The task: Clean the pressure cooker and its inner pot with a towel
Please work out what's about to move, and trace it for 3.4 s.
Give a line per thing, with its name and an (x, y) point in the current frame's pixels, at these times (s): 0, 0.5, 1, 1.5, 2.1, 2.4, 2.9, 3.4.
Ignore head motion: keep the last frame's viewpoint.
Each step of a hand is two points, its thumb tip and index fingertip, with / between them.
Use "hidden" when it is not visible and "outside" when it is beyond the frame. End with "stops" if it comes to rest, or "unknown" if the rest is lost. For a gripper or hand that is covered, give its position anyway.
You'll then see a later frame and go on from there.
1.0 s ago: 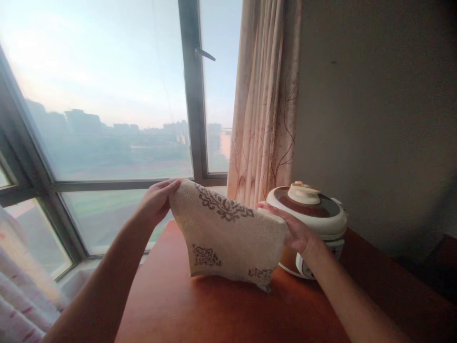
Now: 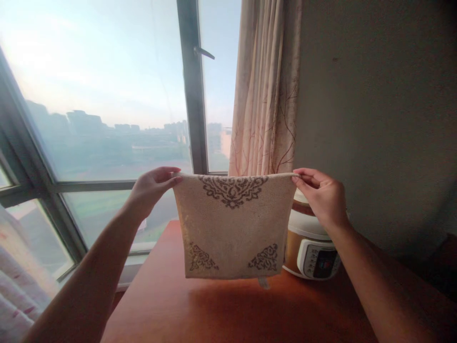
beige patterned towel: (232, 226) (234, 223) (231, 228) (240, 254) (239, 267) (229, 262) (237, 239) (244, 268)
left hand: (185, 178)/(182, 172) (180, 178)/(175, 176) (179, 174)/(175, 180) (225, 186)/(223, 193) (242, 205)/(239, 205) (232, 197)/(227, 194) (216, 190)/(206, 191) (218, 192)/(212, 190)
right hand: (292, 177)/(293, 172) (292, 175)/(289, 174) (289, 181)/(288, 185) (260, 191)/(265, 202) (252, 201)/(244, 200) (250, 225)/(250, 219) (268, 195)/(273, 189) (277, 188)/(277, 182)

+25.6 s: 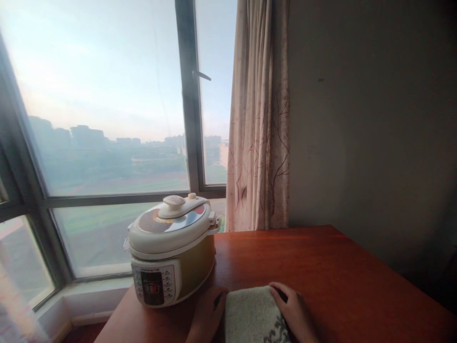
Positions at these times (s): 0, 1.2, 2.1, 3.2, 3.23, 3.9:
left hand: (224, 293)/(229, 295) (224, 295)/(230, 296) (224, 293)/(230, 296) (224, 294)/(230, 296) (224, 294)/(230, 296) (164, 289)/(168, 285)

